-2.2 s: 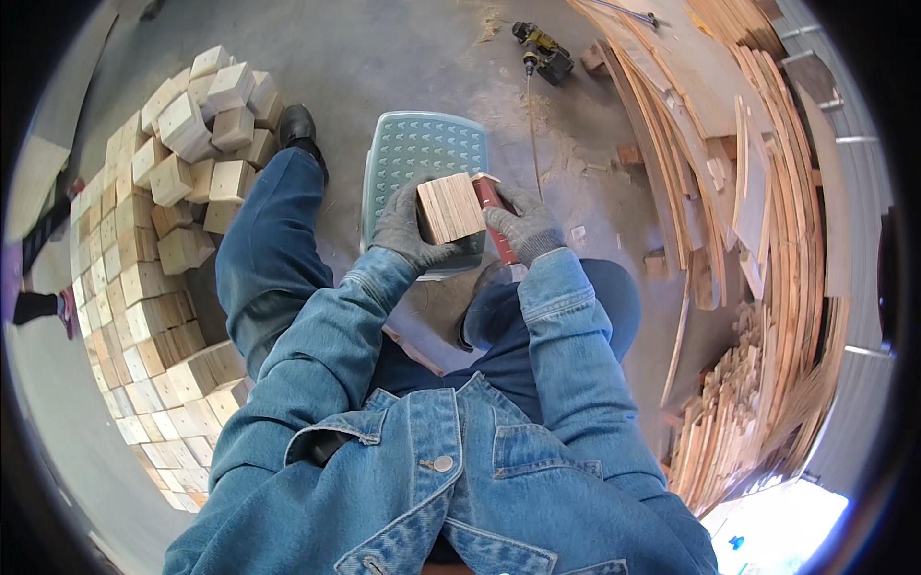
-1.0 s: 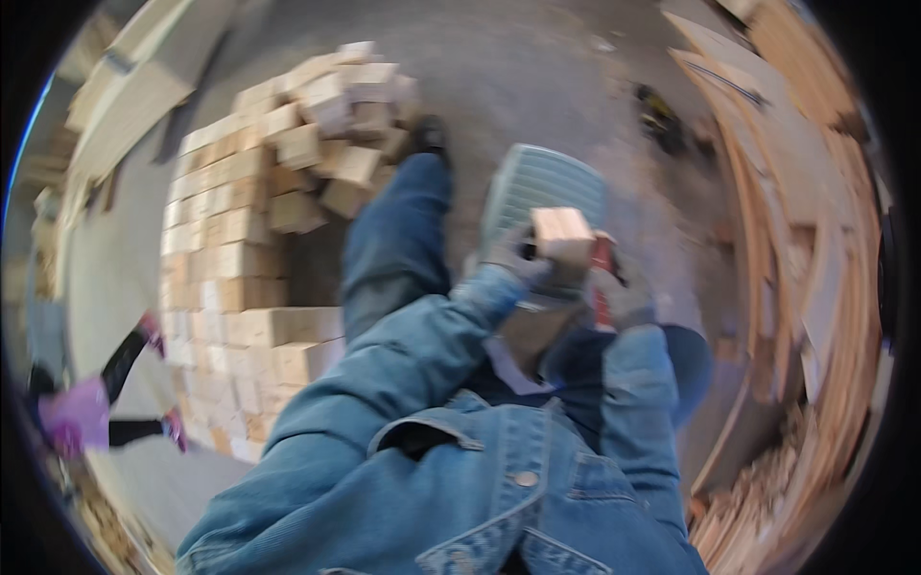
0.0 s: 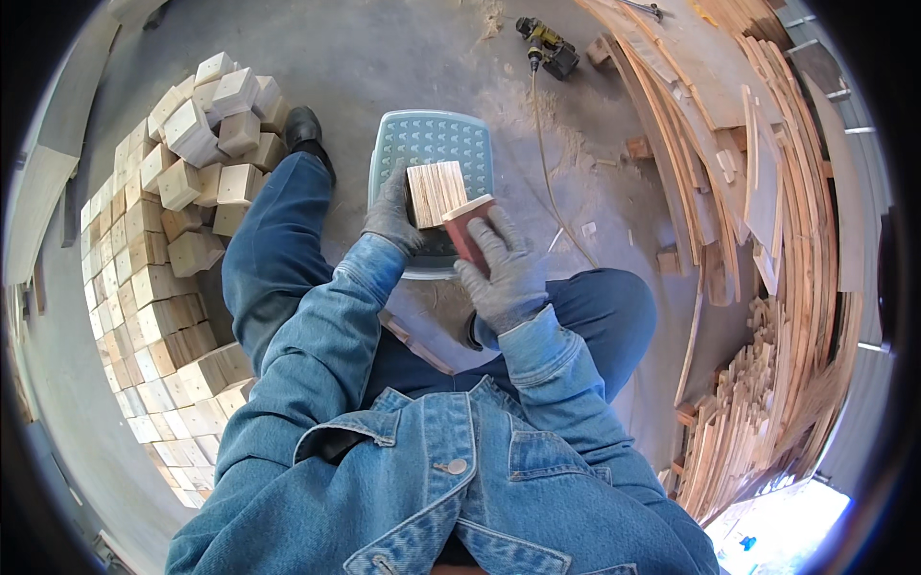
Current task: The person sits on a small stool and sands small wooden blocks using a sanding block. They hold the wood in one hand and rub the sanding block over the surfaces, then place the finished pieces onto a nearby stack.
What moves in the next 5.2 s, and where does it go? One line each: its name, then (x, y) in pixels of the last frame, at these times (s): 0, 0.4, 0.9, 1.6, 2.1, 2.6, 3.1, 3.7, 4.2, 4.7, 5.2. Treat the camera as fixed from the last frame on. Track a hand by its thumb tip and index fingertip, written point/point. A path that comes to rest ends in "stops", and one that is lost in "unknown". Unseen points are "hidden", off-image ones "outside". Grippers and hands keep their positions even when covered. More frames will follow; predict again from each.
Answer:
layered wooden block: (437, 193) (440, 190) (447, 191) (436, 174) (439, 176) (445, 184) (438, 186) (438, 183) (492, 264) (543, 328) (229, 241)
red sanding block: (473, 236) (474, 154) (486, 241) (464, 212) (466, 208) (476, 134) (482, 195) (523, 185) (493, 232) (494, 254) (519, 236)
left hand: (447, 222)/(412, 167) (447, 225)/(411, 169) (449, 212)/(424, 172) (449, 215)/(408, 164) (449, 211)/(418, 165) (455, 220)/(422, 166) (448, 218)/(418, 166) (444, 217)/(419, 166) (444, 310)/(429, 212) (457, 328)/(442, 236) (175, 215)/(230, 163)
right hand: (465, 266)/(475, 223) (463, 177)/(473, 145) (465, 268)/(469, 228) (446, 232)/(446, 191) (447, 233)/(451, 191) (462, 154)/(473, 122) (465, 212)/(471, 171) (511, 174)/(518, 148) (507, 244)/(500, 202) (517, 267)/(505, 218) (516, 246)/(517, 208)

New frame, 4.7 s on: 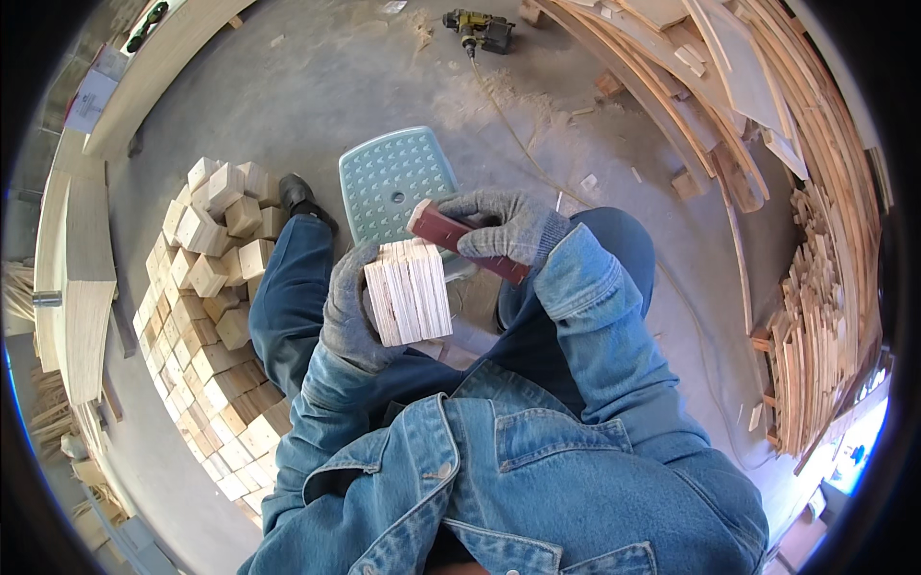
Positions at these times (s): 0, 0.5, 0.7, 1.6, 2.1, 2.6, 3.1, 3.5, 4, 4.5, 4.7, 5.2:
layered wooden block: (409, 293) (213, 291) (192, 327) (293, 401) (292, 404) (299, 400) (280, 412) stops
red sanding block: (463, 241) (488, 216) (498, 212) (500, 210) (498, 209) (486, 267) (470, 326) (470, 326) (488, 332) (483, 329) (478, 324) (429, 323)
left hand: (419, 319)/(373, 245) (181, 297)/(210, 251) (230, 341)/(180, 312) (293, 422)/(269, 389) (279, 420)/(268, 393) (299, 409)/(285, 394) (298, 408)/(280, 390) (292, 371)/(271, 355) (319, 379)/(302, 367) (329, 379)/(311, 369) (317, 368)/(298, 357) (272, 310)/(232, 294)
right hand: (462, 246)/(440, 207) (475, 227)/(467, 192) (482, 221)/(476, 187) (478, 218)/(476, 186) (476, 217)/(476, 186) (493, 216)/(482, 192) (456, 253)/(457, 231) (479, 297)/(487, 278) (484, 311)/(486, 298) (477, 312)/(479, 302) (488, 319)/(488, 310) (472, 311)/(459, 290)

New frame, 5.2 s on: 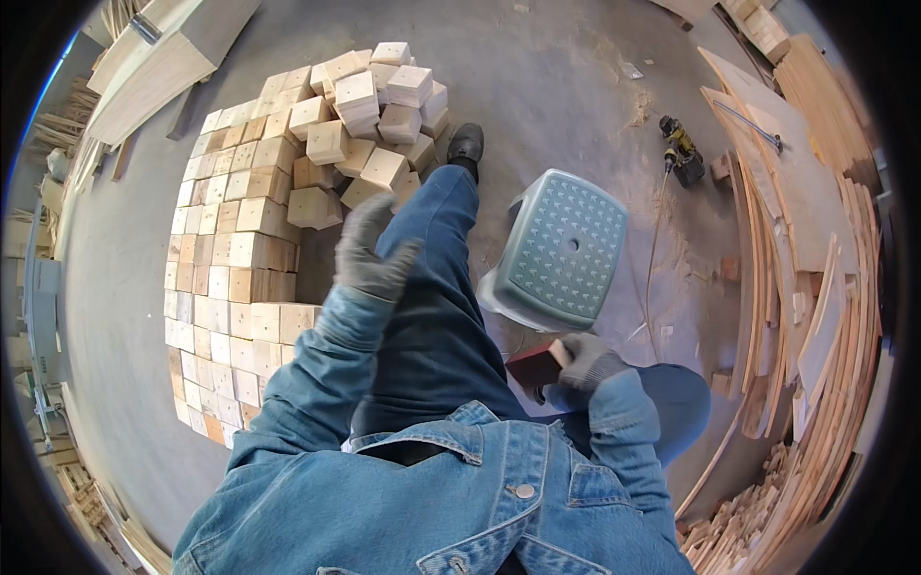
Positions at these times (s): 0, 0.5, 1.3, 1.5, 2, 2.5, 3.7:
red sanding block: (538, 365) (593, 326) (559, 313) (550, 311) (561, 321) (607, 310) (568, 285)
left hand: (419, 246)/(395, 198) (547, 326)/(550, 290) (514, 296)/(519, 273) (515, 296)/(520, 275) (529, 309)/(526, 285) (530, 304)/(528, 284) (476, 220)/(470, 192)
right hand: (564, 376)/(561, 351) (598, 362)/(600, 330) (559, 347)/(591, 292) (548, 338)/(575, 290) (555, 348)/(584, 299) (581, 334)/(613, 306) (566, 320)/(598, 275)

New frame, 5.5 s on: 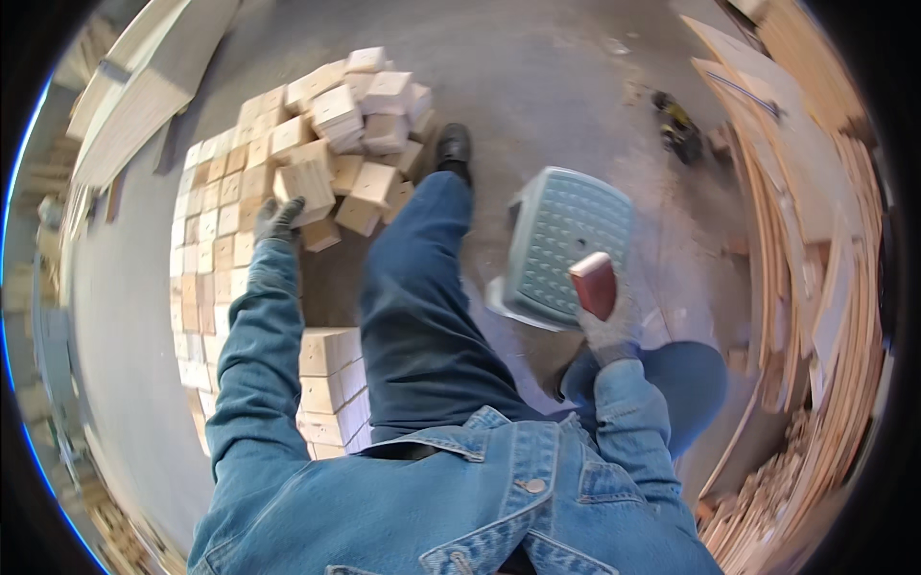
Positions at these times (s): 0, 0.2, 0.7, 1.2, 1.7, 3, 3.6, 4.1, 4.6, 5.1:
red sanding block: (594, 286) (607, 284) (616, 286) (623, 282) (591, 305) (583, 225) (584, 304) (586, 268) (585, 232) (593, 323)
layered wooden block: (305, 190) (370, 131) (560, 268) (566, 270) (568, 268) (564, 276) (580, 267) (566, 275) (562, 276) (583, 274)
left hand: (296, 200)/(275, 200) (354, 145)/(351, 132) (539, 272)/(526, 256) (561, 306)/(529, 232) (546, 228)/(571, 237) (577, 306)/(561, 245) (569, 295)/(555, 248) (576, 299)/(560, 244) stops
right hand: (579, 310)/(610, 269) (591, 312)/(631, 275) (597, 314)/(641, 284) (603, 309)/(646, 281) (580, 342)/(615, 293) (572, 253)/(592, 218) (567, 335)/(594, 295) (575, 296)/(589, 256) (573, 256)/(586, 221) (578, 351)/(595, 315)

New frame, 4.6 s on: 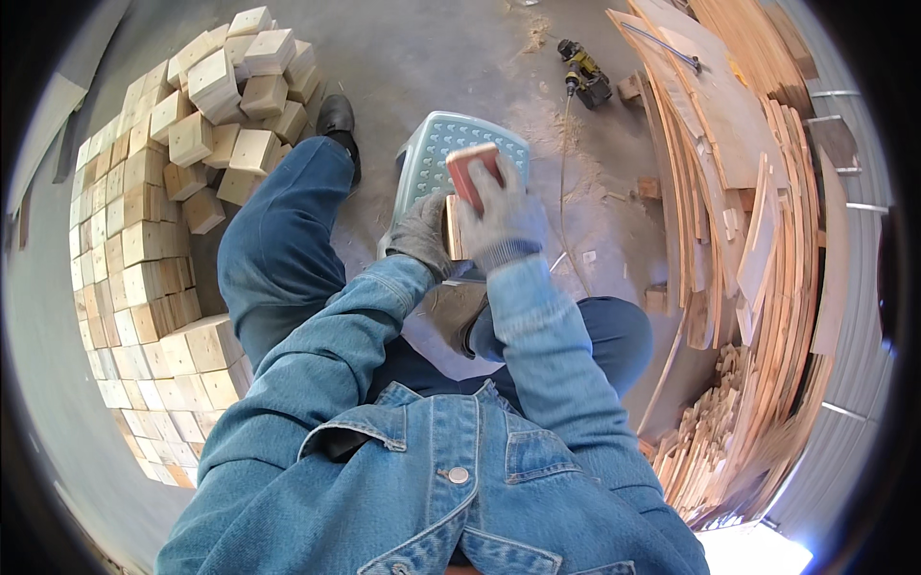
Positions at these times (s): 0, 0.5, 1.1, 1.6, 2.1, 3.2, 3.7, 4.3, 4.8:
red sanding block: (476, 177) (492, 275) (499, 198) (500, 205) (509, 261) (493, 240) (491, 224) (484, 167) (481, 254)
layered wooden block: (456, 227) (479, 223) (467, 225) (466, 227) (481, 223) (477, 219) (468, 223) (468, 227) (484, 212)
right hand: (464, 204)/(477, 166) (478, 307)/(494, 266) (483, 225)/(502, 184) (486, 232)/(502, 191) (493, 293)/(512, 252) (481, 270)/(494, 228) (476, 254)/(493, 212) (471, 193)/(489, 155) (470, 291)/(482, 250)

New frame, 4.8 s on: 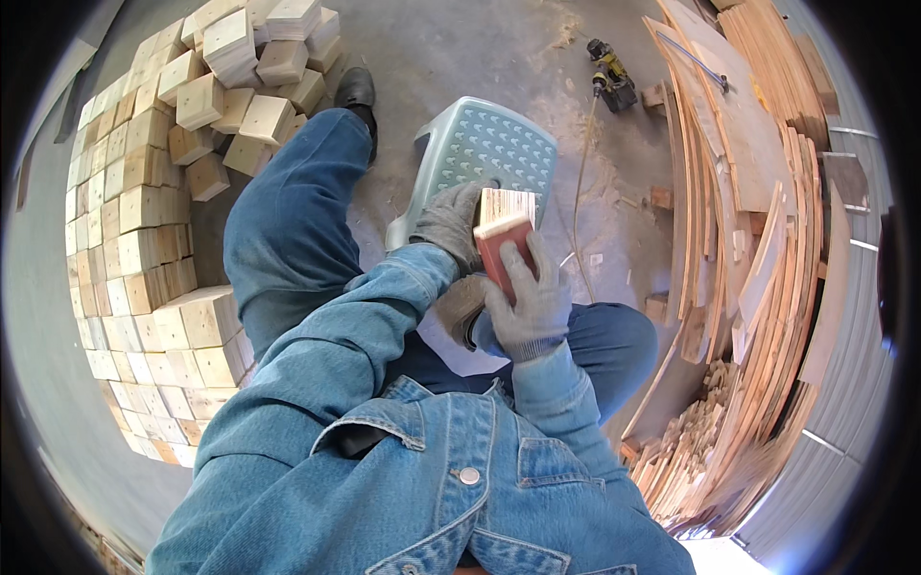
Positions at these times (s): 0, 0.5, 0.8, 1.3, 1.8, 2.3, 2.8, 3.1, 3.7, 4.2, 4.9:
red sanding block: (505, 250) (513, 221) (509, 265) (515, 195) (508, 202) (513, 262) (539, 161) (537, 245) (544, 166) (519, 252) (509, 280)
layered wooden block: (507, 206) (493, 213) (507, 211) (489, 220) (487, 229) (511, 209) (504, 221) (505, 219) (506, 221) (512, 207) (511, 217)
right hand: (489, 287)/(507, 247) (497, 251)/(517, 212) (491, 298)/(509, 257) (493, 225)/(516, 185) (492, 233)/(512, 194) (495, 295)/(515, 254) (520, 187)/(545, 154) (516, 277)/(542, 237) (528, 190)/(556, 159) (501, 284)/(522, 244) (490, 311)/(510, 270)

